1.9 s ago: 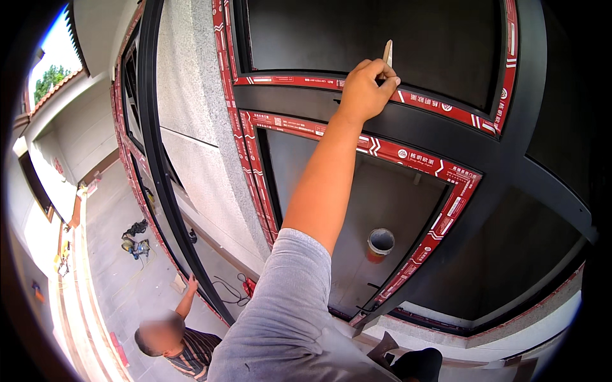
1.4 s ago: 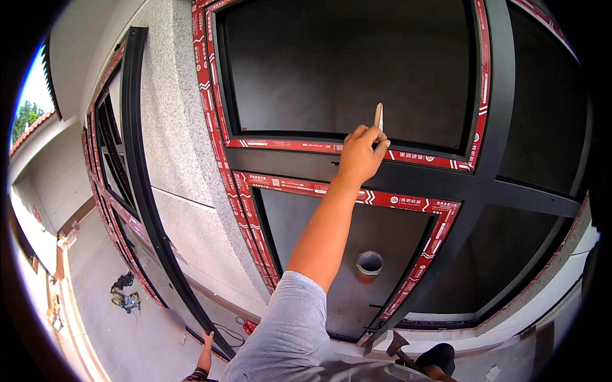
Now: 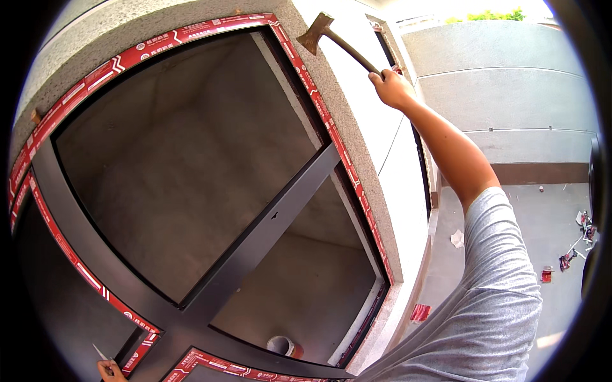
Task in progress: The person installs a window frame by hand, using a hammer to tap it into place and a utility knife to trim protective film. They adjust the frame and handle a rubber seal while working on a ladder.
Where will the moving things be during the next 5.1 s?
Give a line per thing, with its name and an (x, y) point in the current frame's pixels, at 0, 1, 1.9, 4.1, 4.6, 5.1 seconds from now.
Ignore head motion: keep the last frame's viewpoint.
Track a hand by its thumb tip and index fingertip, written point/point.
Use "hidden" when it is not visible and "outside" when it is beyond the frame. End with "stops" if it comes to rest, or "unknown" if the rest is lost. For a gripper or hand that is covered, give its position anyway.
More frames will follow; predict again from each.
hatchet with dark handle: (337, 40) (315, 45) (307, 30) (354, 186) (288, 237) (276, 261)
left hand: (115, 361)/(112, 362) (115, 363)/(113, 364) (115, 366)/(115, 367) (137, 366)/(114, 359) unknown
right hand: (370, 74)/(381, 80) (336, 67)/(353, 75) (329, 52)/(343, 60) (355, 226)/(359, 241) (309, 263)/(319, 280) (298, 285)/(308, 299)

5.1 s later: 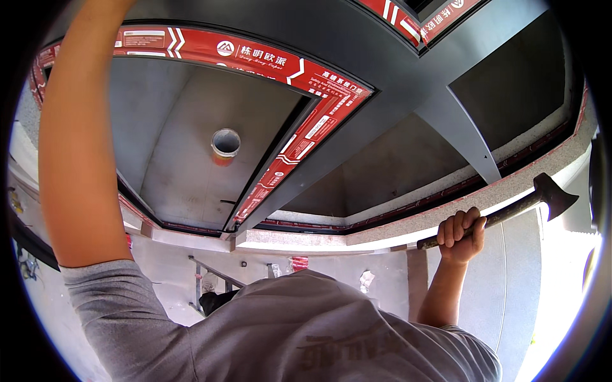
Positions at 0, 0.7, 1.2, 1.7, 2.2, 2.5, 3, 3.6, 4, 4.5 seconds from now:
hatchet with dark handle: (517, 207) (500, 213) (485, 208) (477, 223) (470, 226) (475, 227) (360, 188) (342, 236) (345, 237) (329, 222)
small wooden wedge: hidden hidden hidden hidden hidden hidden (371, 209) (388, 213) (441, 202) (511, 184)
right hand: (487, 219)/(468, 226) (477, 216)/(464, 226) (474, 211)/(454, 215) (457, 232)/(441, 235) (449, 234)/(433, 236) (442, 240)/(426, 243) (365, 255)/(362, 257) (377, 249)/(386, 228) (441, 211)/(443, 200) (515, 185)/(513, 188)

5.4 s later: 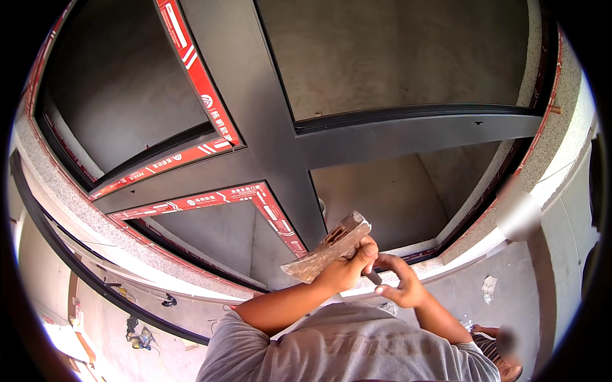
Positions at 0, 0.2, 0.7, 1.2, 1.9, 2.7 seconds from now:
hatchet with dark handle: (344, 248) (381, 250) (544, 155) (558, 136) (559, 141) (536, 199)
left hand: (371, 248)/(370, 257) (395, 276)/(393, 241) (216, 132)/(189, 116) (215, 136)/(195, 130) (217, 137)/(197, 133) (196, 159)/(179, 137)
right hand: (380, 283)/(384, 258) (380, 279)/(389, 273) (539, 178)/(522, 189) (555, 145)/(543, 160) (556, 152)/(544, 169) (519, 190)/(515, 202)

